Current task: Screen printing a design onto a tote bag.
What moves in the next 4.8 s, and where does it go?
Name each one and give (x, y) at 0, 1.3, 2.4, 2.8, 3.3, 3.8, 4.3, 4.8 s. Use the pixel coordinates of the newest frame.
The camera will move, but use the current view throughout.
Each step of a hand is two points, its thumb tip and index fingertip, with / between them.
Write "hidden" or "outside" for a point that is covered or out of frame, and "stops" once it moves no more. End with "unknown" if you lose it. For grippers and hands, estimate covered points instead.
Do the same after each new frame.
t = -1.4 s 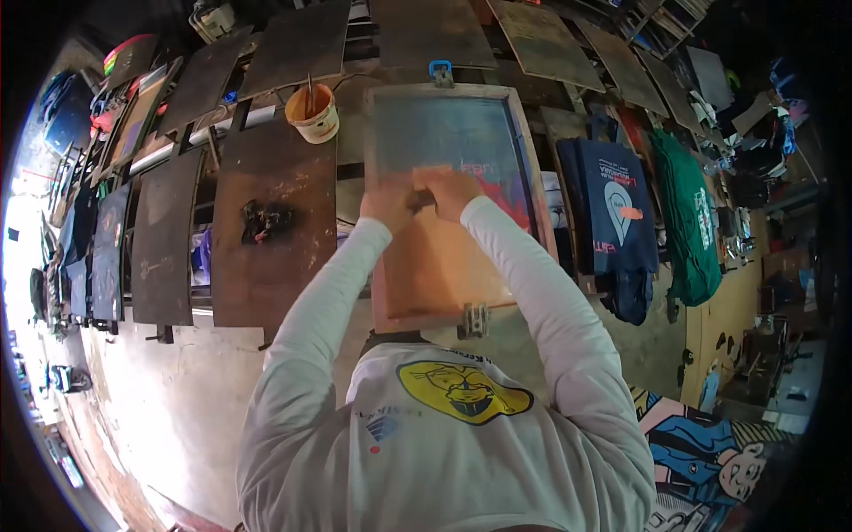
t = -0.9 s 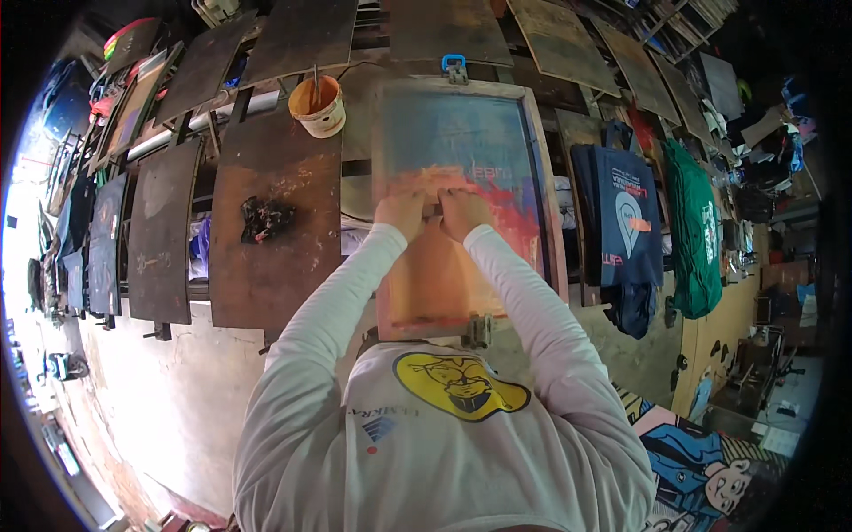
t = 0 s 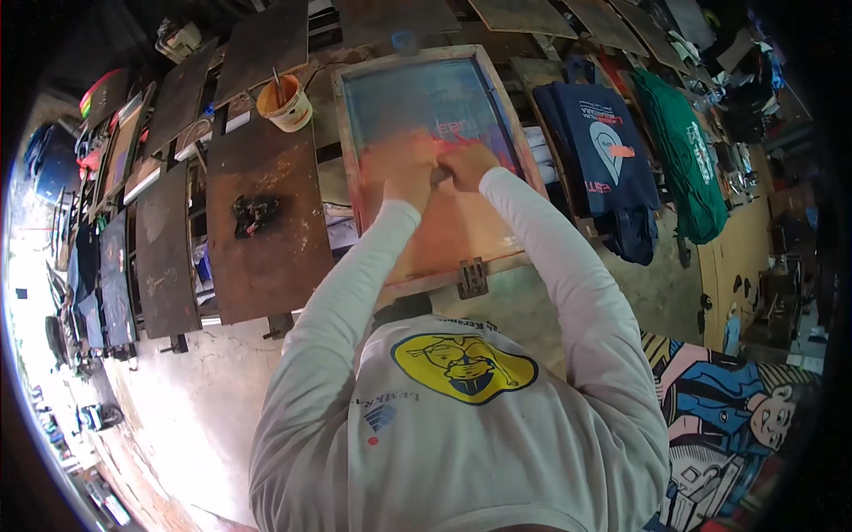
wooden squeegee: (438, 173) (431, 253) (417, 223) (424, 239) (423, 248) (424, 249) (421, 247) (424, 233)
left hand: (437, 177)/(431, 179) (418, 262)/(412, 244) (404, 231)/(407, 210) (412, 248)/(408, 226) (412, 260)/(410, 241) (413, 255)/(411, 242) (408, 254)/(408, 235) (421, 245)/(420, 225)
right hand: (455, 179)/(447, 173) (440, 259)/(443, 244) (431, 229)/(434, 218) (434, 240)/(429, 224) (428, 260)/(432, 238) (439, 252)/(430, 244) (434, 252)/(428, 239) (433, 246)/(434, 232)

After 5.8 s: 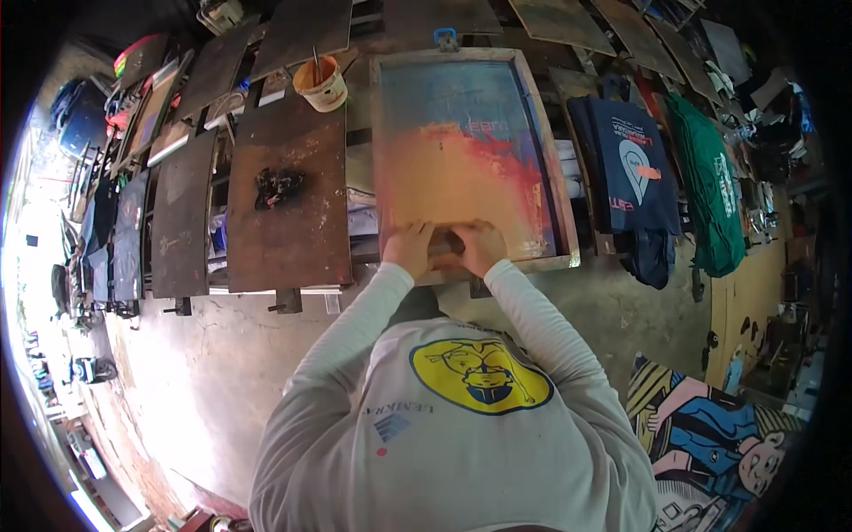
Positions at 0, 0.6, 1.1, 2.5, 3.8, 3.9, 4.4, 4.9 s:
wooden squeegee: (446, 239) (445, 227) (480, 209) (433, 202) (456, 209) (465, 193) (425, 234) (440, 184)
left hand: (435, 254)/(430, 227) (435, 235)/(430, 219) (463, 212)/(467, 199) (422, 213)/(414, 195) (444, 205)/(446, 191) (450, 196)/(451, 182) (411, 232)/(417, 216) (427, 191)/(417, 173)
right hand: (456, 246)/(452, 231) (457, 232)/(453, 221) (483, 226)/(485, 217) (448, 206)/(445, 196) (465, 222)/(471, 214) (469, 217)/(475, 211) (441, 252)/(446, 244) (458, 192)/(462, 184)

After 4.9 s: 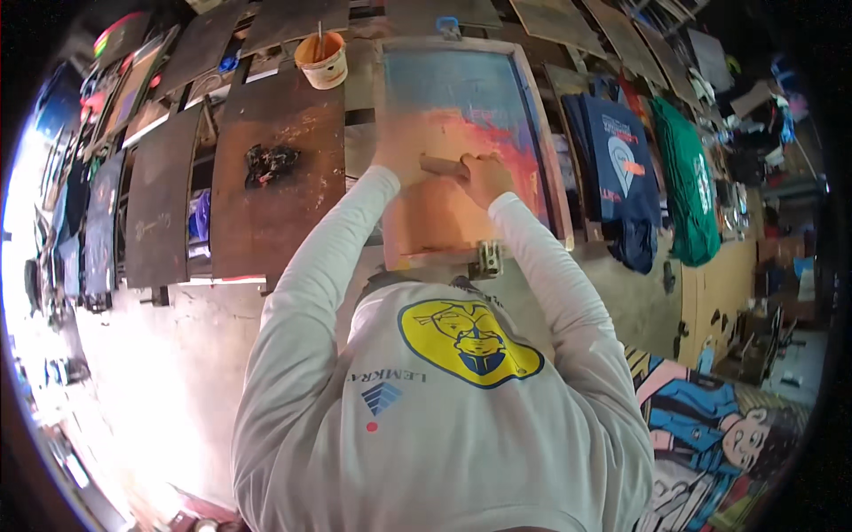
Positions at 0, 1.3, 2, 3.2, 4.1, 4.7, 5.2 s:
wooden squeegee: (443, 168) (441, 187) (465, 195) (452, 192) (457, 205) (438, 207) (442, 201)
left hand: (431, 174)/(421, 157) (436, 200)/(422, 175) (451, 182)/(454, 166) (439, 183)/(456, 167) (444, 195)/(450, 171) (405, 212)/(401, 196) (425, 215)/(415, 187)
right hand: (460, 177)/(464, 169) (459, 204)/(471, 184) (465, 220)/(478, 222) (446, 226)/(451, 226) (472, 224)/(484, 218) (469, 212)/(467, 201) (470, 211)/(463, 190)

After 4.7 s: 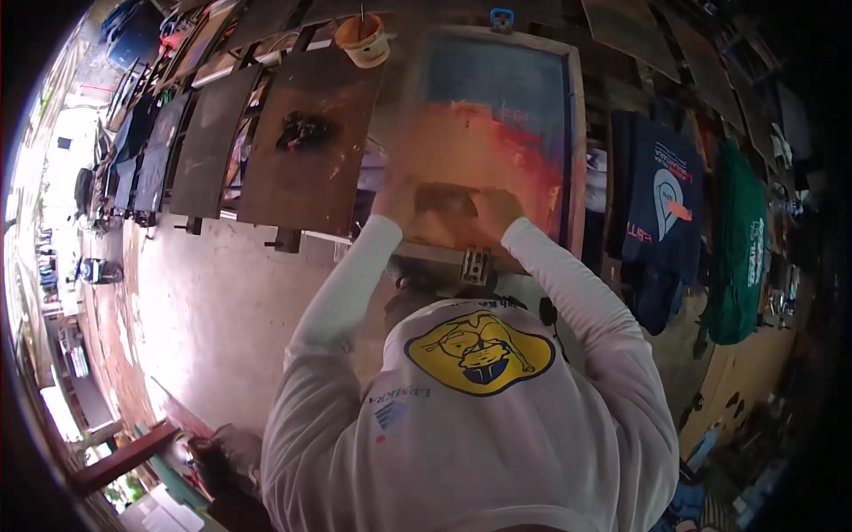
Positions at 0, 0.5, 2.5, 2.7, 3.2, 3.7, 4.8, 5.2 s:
wooden squeegee: (445, 201) (445, 195) (454, 210) (449, 226) (448, 197) (447, 228) (553, 230) (553, 230)
left hand: (412, 199)/(412, 183) (425, 206)/(419, 177) (433, 211)/(438, 193) (426, 225)/(431, 212) (434, 196)/(438, 182) (423, 237)/(421, 212) (377, 218)/(406, 241) (309, 282)/(330, 271)
right hand: (472, 213)/(474, 201) (472, 212)/(470, 188) (463, 214)/(469, 205) (463, 234)/(464, 222) (462, 209)/(463, 205) (470, 233)/(468, 223) (522, 281)/(527, 271) (404, 301)/(415, 270)

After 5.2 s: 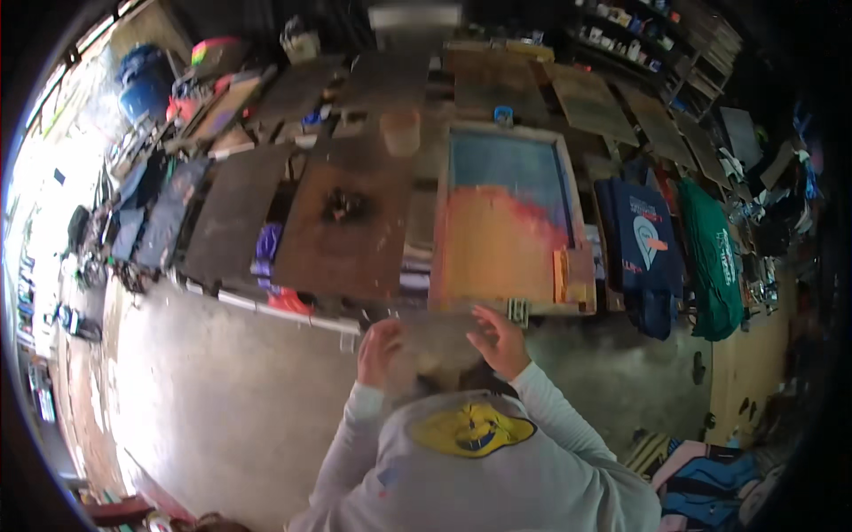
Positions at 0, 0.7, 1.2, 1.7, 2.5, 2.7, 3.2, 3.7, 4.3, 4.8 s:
left hand: (373, 329)/(390, 321) (436, 200)/(422, 193) (429, 207)/(420, 220) (427, 209)/(414, 225) (434, 208)/(427, 220) (432, 207)/(426, 220) (428, 213)/(420, 219) (428, 197)/(420, 210) (431, 192)/(420, 208) (426, 184)/(415, 201)
right hand: (472, 336)/(479, 308) (544, 261)/(547, 249) (568, 214)/(573, 222) (569, 214)/(563, 222) (572, 213)/(575, 228) (570, 213)/(572, 227) (570, 212)/(571, 227) (574, 207)/(575, 221) (575, 208)/(575, 215) (585, 194)/(583, 199)

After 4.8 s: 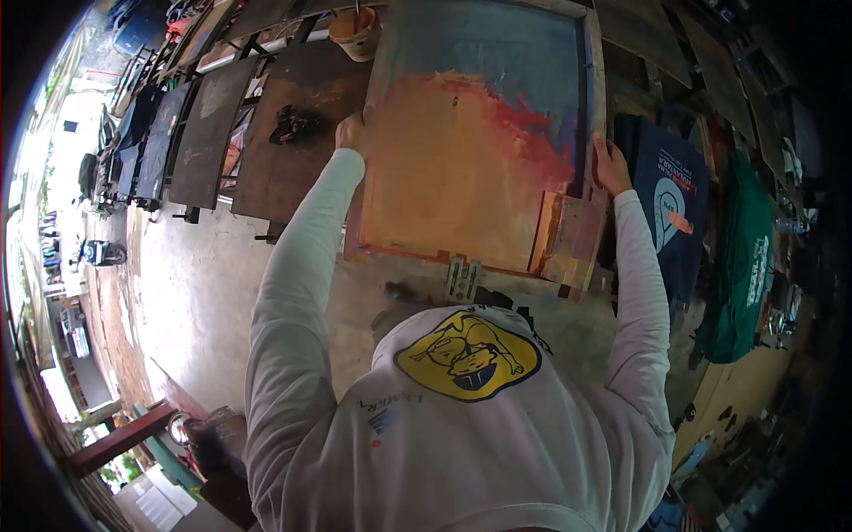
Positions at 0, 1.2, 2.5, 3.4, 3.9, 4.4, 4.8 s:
wooden screen printing frame: (475, 129) (247, 257) (157, 284) (161, 176) (185, 128) (193, 127) (201, 132)
left hand: (370, 104)/(364, 121) (185, 298)/(199, 286) (151, 329)/(164, 330) (134, 193)/(146, 197) (159, 124)/(169, 133) (171, 124)/(182, 131) (184, 128)/(193, 139)
right hand: (595, 133)/(596, 137) (310, 194)/(338, 161) (162, 237)/(165, 215) (185, 149)/(205, 135) (200, 129)/(233, 116) (209, 121)/(238, 115) (218, 130)/(243, 124)

